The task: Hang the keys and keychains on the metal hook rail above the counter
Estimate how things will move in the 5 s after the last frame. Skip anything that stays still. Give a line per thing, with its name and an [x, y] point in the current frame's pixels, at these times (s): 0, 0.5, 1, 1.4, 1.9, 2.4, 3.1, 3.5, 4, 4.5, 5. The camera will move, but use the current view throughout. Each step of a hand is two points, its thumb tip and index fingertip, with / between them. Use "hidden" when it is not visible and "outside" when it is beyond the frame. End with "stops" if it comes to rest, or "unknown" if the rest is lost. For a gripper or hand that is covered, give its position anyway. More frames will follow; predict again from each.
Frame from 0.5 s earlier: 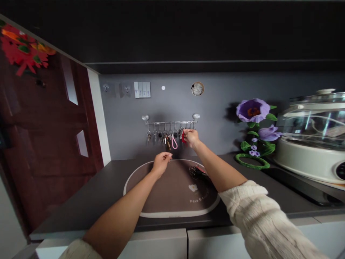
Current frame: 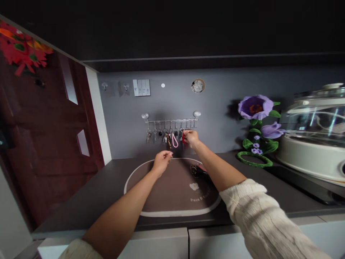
black key with dark brown strap: [198, 170] [198, 170] [198, 170] [198, 170] [204, 175] [201, 172] [193, 169] [188, 164] [188, 161] [189, 155] [190, 140]
left hand: [172, 153]/[173, 154] [173, 153]/[173, 154] [177, 152]/[176, 152] [183, 156]/[182, 157] [184, 161]/[183, 161] [188, 161]/[187, 161] [188, 158]/[187, 158] [185, 154]/[185, 154] [185, 152]/[184, 151] [182, 152]/[182, 152] [182, 152]/[181, 153]
right hand: [184, 132]/[183, 132] [184, 134]/[184, 134] [190, 148]/[190, 147] [193, 165]/[195, 166] [193, 169]/[194, 169] [192, 161]/[193, 163] [190, 155]/[190, 156] [190, 156]/[188, 156] [190, 152]/[189, 153] [195, 145]/[195, 146] [193, 130]/[194, 132]

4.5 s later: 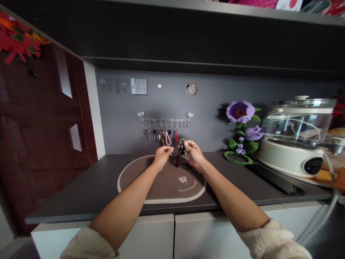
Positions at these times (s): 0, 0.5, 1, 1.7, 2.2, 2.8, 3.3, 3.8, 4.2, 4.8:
black key with dark brown strap: [181, 152] [182, 138] stops
dark keys on metal ring: [187, 165] [187, 165] [187, 165] [187, 165] [187, 165] [187, 165] [185, 166] [185, 166] [183, 163] [180, 160]
left hand: [174, 148]/[174, 149] [174, 149]/[173, 150] [172, 148]/[172, 149] [172, 149]/[172, 149] [173, 149]/[173, 149] [176, 157]/[175, 157] [176, 160]/[175, 160] [176, 160]/[175, 159] [179, 159]/[178, 159] [179, 154]/[178, 154]
right hand: [185, 142]/[186, 144] [185, 129]/[186, 131] [183, 126]/[183, 128] [182, 130]/[182, 132] [184, 134]/[184, 133] [184, 155]/[184, 155] [183, 163]/[184, 164] [182, 163]/[184, 164] [181, 158]/[182, 159] [181, 154]/[181, 153]

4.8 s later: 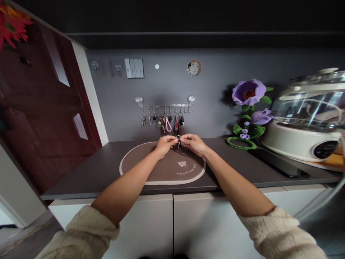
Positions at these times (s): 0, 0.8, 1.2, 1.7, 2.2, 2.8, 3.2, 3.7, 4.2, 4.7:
dark keys on metal ring: [180, 145] [185, 124] [186, 118] [186, 120] stops
key with red tag: [193, 149] [193, 149] [193, 149] [193, 149] [193, 149] [193, 149] [191, 149] [185, 150] [182, 148] [180, 144]
right hand: [181, 140]/[181, 139] [187, 120]/[187, 122] [189, 113]/[188, 113] [188, 115]/[188, 115] [187, 120]/[188, 119] [188, 141]/[189, 139] [189, 148]/[188, 147] [186, 145]/[187, 145] [184, 142]/[183, 142] [184, 140]/[182, 139]

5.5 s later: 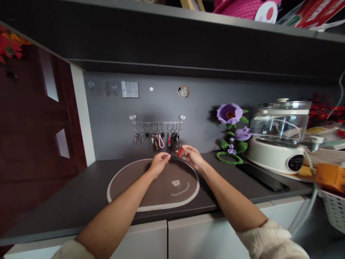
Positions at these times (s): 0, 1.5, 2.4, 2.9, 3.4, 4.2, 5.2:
keychain with red strap: [169, 140] [169, 140] [169, 140] [169, 140] [169, 140] hidden [176, 136]
key with red tag: [181, 152] [181, 135] [180, 135] [179, 135] [179, 135] [178, 133] [183, 125]
keychain with brown patterned strap: [156, 143] [156, 143] [156, 143] [156, 143] [156, 143] [156, 139] [146, 164]
left hand: [171, 155]/[170, 157] [167, 156]/[168, 157] [154, 160]/[141, 140] [142, 184]/[123, 152] [139, 143]/[129, 136] [155, 132]/[146, 133] unknown
right hand: [183, 146]/[183, 147] [182, 134]/[182, 134] [174, 148]/[180, 135] [170, 175]/[183, 148] [176, 141]/[186, 135] [167, 134]/[174, 134] [173, 128]/[176, 128]

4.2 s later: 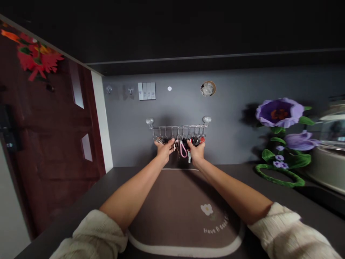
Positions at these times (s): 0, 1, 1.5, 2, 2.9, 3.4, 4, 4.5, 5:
keychain with red strap: hidden [204, 146] [207, 169] [211, 203] stops
dark keys on metal ring: [196, 142] [207, 145] [206, 186] [203, 187] stops
key with red tag: [203, 140] [211, 131] [203, 154] [193, 179] stops
keychain with pink loop: [183, 149] [183, 149] [183, 149] [181, 151] [188, 159] [186, 184] stops
keychain with brown patterned strap: [176, 147] [166, 179] [159, 203] [157, 206] stops
black-headed and silver keys: [164, 141] hidden hidden [154, 186] stops
right hand: [188, 140]/[197, 140] [198, 134]/[201, 134] [203, 189]/[209, 185] [173, 141]/[184, 140] [172, 155]/[176, 156] [171, 164]/[182, 170] [186, 150]/[186, 168] [171, 149]/[170, 160] [161, 174]/[159, 174]

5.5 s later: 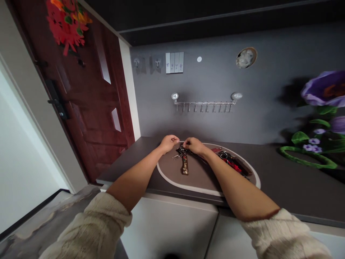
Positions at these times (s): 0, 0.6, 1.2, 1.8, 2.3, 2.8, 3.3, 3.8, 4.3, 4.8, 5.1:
silver key on ring: [184, 146] [184, 145] [181, 137] [182, 127] [177, 114] [176, 116] stops
left hand: [179, 141]/[180, 142] [183, 139]/[183, 140] [181, 134]/[181, 134] [175, 130]/[176, 131] [172, 129]/[173, 130] [170, 128]/[172, 130] [171, 129]/[172, 130] [173, 130]/[174, 131] [175, 146]/[176, 145] stops
right hand: [185, 146]/[184, 148] [184, 138]/[184, 140] [182, 135]/[183, 135] [185, 126]/[185, 128] [180, 111]/[179, 111] [178, 113]/[178, 112] [180, 116]/[179, 116] [182, 119]/[181, 119] [181, 144]/[182, 147] [178, 148]/[179, 149] [178, 148]/[180, 149]

